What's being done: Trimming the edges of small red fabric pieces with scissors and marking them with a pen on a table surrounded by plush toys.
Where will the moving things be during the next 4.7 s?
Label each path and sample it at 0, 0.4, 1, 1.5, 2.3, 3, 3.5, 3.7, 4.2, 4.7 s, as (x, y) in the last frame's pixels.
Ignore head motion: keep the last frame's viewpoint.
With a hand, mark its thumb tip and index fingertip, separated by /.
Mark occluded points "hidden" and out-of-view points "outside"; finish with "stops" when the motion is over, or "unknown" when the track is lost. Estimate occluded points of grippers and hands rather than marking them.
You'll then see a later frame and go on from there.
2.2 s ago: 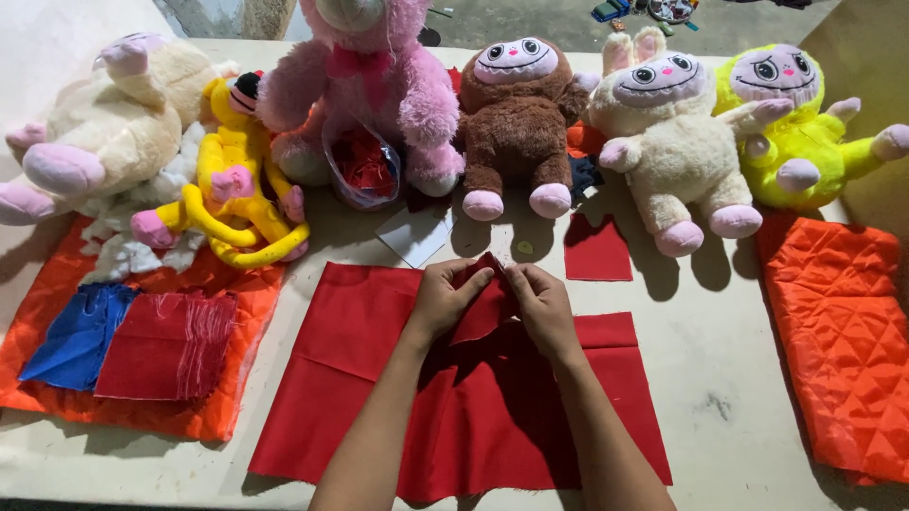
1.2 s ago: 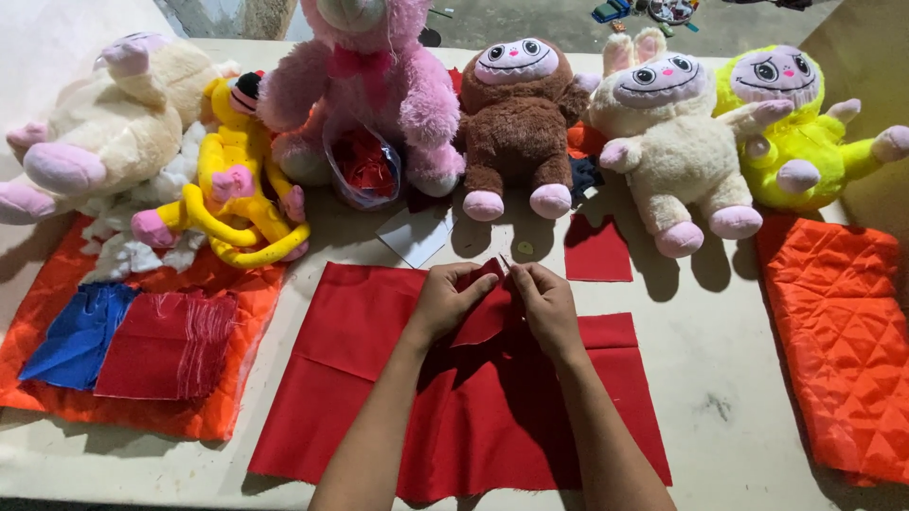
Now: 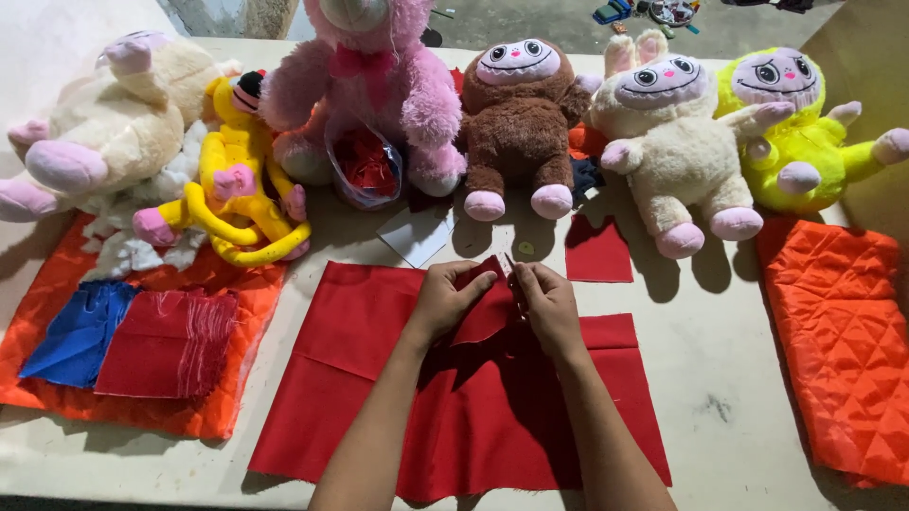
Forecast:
small red fabric cutout: (487, 302) (485, 302) (480, 286) (489, 277) (499, 266) (489, 267) (479, 251) (486, 263) (596, 250) (593, 250)
black thread snips: (516, 282) (509, 276) (526, 270) (539, 260) (546, 260) (542, 263) (514, 296) (544, 274) (631, 238) (626, 245)
left hand: (497, 273)/(500, 278) (497, 272)/(500, 277) (475, 257)/(478, 264) (498, 277)/(492, 279) (459, 244)/(470, 235) (466, 258)/(454, 226) (474, 261)/(479, 251) (488, 259)/(494, 257) (484, 257)/(490, 249) (483, 259)/(489, 251)
right hand: (521, 263)/(509, 283) (517, 264)/(504, 279) (523, 255)/(508, 259) (515, 263)/(518, 262) (513, 265)/(524, 286) (516, 264)/(518, 261) (492, 284)/(485, 274) (522, 260)/(525, 250) (624, 234)/(621, 231) (613, 241)/(625, 240)

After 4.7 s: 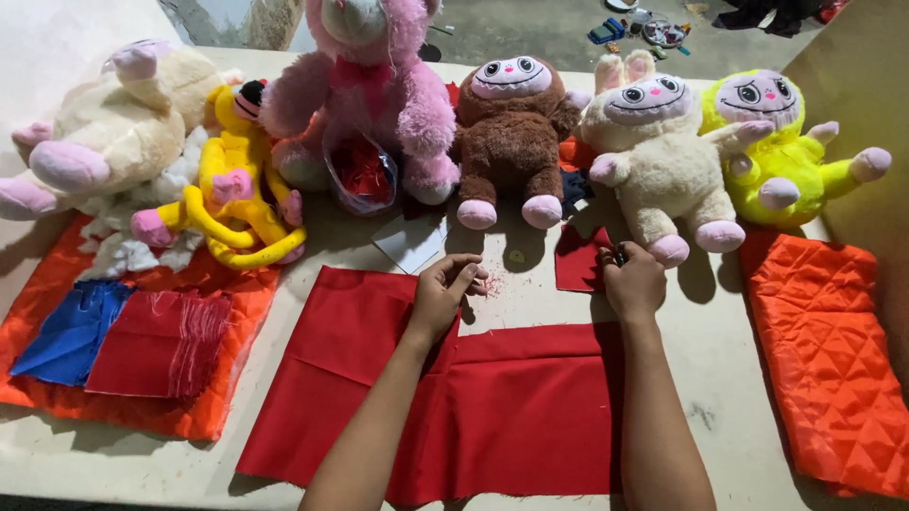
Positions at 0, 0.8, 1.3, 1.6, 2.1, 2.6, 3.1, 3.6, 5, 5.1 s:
black thread snips: (614, 255) (617, 253) (547, 269) (543, 274) (530, 262) (520, 268) (612, 259) (616, 251) (541, 280) (550, 263)
white card pattern template: (411, 240) (411, 240) (411, 240) (411, 240) (418, 247) (414, 248) (399, 254) (405, 252) (450, 256) (453, 257)
small yellow marking chalk: (517, 257) (517, 257) (517, 257) (517, 257) (517, 257) (517, 257) (517, 257) (517, 257) (509, 288) (528, 279)
left hand: (474, 266)/(479, 258) (451, 254)/(460, 249) (458, 262)/(465, 256) (444, 259)/(450, 255) (426, 259)/(392, 241) (415, 253)/(376, 228) (389, 250)/(371, 246) (396, 252)/(376, 247) (423, 259)/(425, 256) (431, 265)/(430, 258)
right hand: (602, 252)/(613, 251) (605, 247)/(625, 248) (539, 268)/(541, 259) (537, 281)/(536, 263) (525, 270)/(531, 260) (510, 280)/(509, 272) (593, 260)/(619, 254) (617, 250)/(621, 252) (516, 292)/(513, 280) (522, 281)/(529, 262)

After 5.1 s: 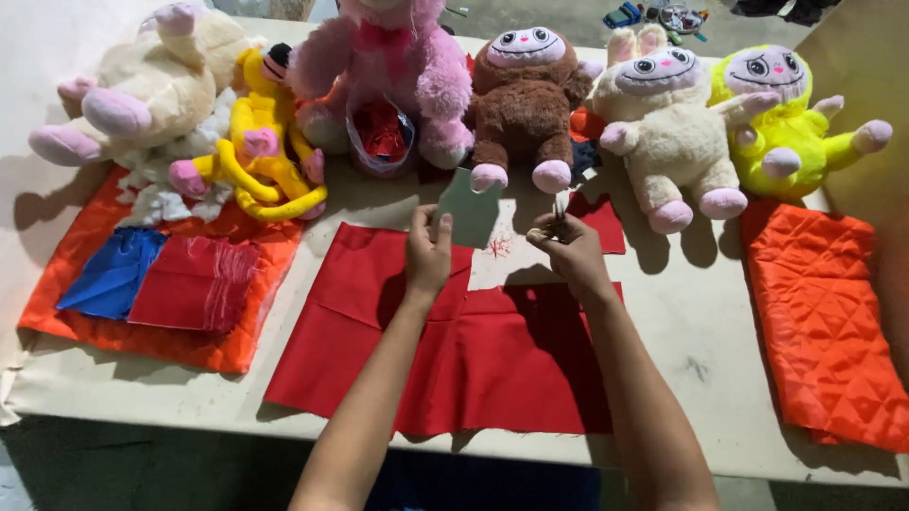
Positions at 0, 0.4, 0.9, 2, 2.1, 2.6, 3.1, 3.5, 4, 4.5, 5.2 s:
black thread snips: (558, 220) (593, 229) (611, 242) (599, 266) (628, 260) (624, 246) (651, 237) (652, 232) (665, 234) stops
white card pattern template: (467, 209) (554, 229) (578, 235) (549, 295) (555, 294) (575, 298) stops
large red fabric sheet: (454, 335) (450, 334) (442, 335) (409, 321) stops
small yellow marking chalk: (537, 234) hidden hidden hidden hidden (620, 226) (641, 218) (641, 209) (649, 210) stops
left hand: (445, 220)/(444, 214) (491, 257)/(473, 228) (422, 251)/(409, 245) (551, 296)/(543, 258) (570, 319)/(566, 277) (586, 324)/(592, 298) stops
right hand: (531, 236)/(538, 219) (572, 244)/(586, 244) (589, 242)/(602, 249) (576, 289)/(582, 281) (602, 274)/(605, 266) (613, 234)/(618, 236) (620, 234)/(625, 233) (619, 233)/(623, 232) (631, 231)/(635, 235) stops

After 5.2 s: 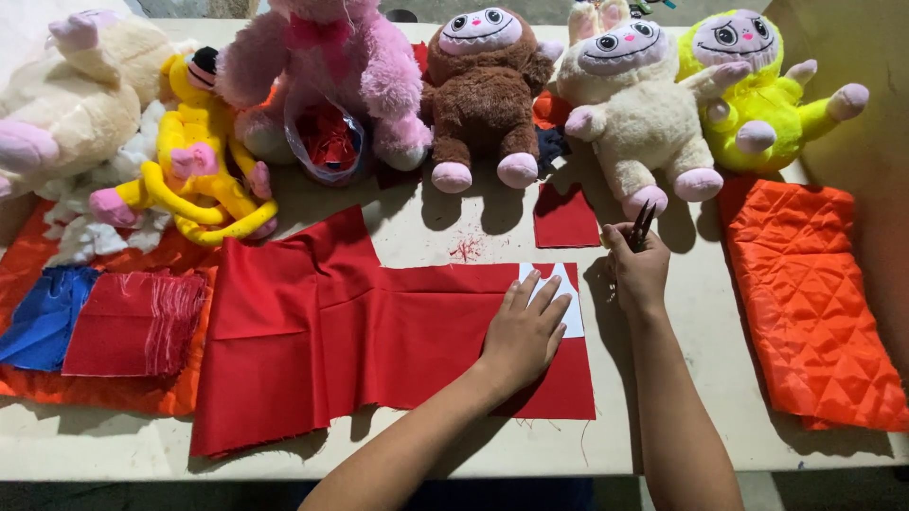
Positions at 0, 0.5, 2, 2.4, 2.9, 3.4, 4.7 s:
black thread snips: (641, 227) (640, 227) (638, 227) (633, 228) (617, 249) (593, 265) (574, 260)
small yellow marking chalk: (606, 229) (607, 229) (606, 228) (603, 227) (591, 263) (572, 276) hidden
right hand: (607, 226)/(610, 231) (606, 225)/(610, 229) (605, 225)/(607, 229) (605, 225)/(603, 235) (589, 264)/(591, 259) (584, 274)/(582, 265) (575, 270)/(580, 263)

